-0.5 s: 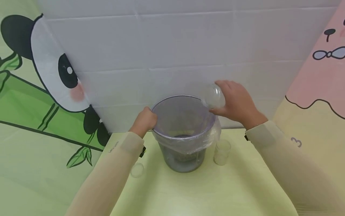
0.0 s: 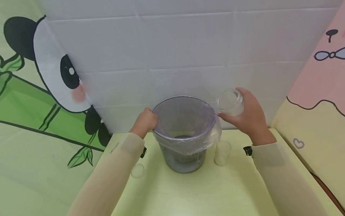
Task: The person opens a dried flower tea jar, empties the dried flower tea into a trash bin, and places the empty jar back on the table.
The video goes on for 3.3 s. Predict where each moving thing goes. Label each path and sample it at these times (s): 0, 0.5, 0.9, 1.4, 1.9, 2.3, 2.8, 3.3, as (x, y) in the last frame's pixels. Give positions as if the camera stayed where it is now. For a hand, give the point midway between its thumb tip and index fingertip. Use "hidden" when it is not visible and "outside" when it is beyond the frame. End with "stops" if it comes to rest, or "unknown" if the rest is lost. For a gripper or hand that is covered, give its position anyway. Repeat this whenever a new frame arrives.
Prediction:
wide clear glass tea jar: (231, 102) (244, 121) (248, 131) (250, 140) (250, 147) (248, 151) (246, 156) (244, 159)
right hand: (223, 103) (233, 119) (238, 127) (241, 135) (242, 141) (242, 145) (239, 149) (238, 154)

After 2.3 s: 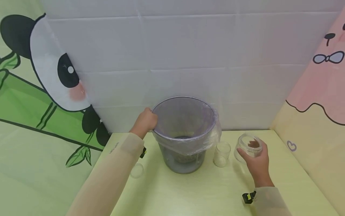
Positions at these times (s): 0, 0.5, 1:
wide clear glass tea jar: (248, 149) (245, 154) (244, 157)
right hand: (241, 142) (238, 147) (237, 152)

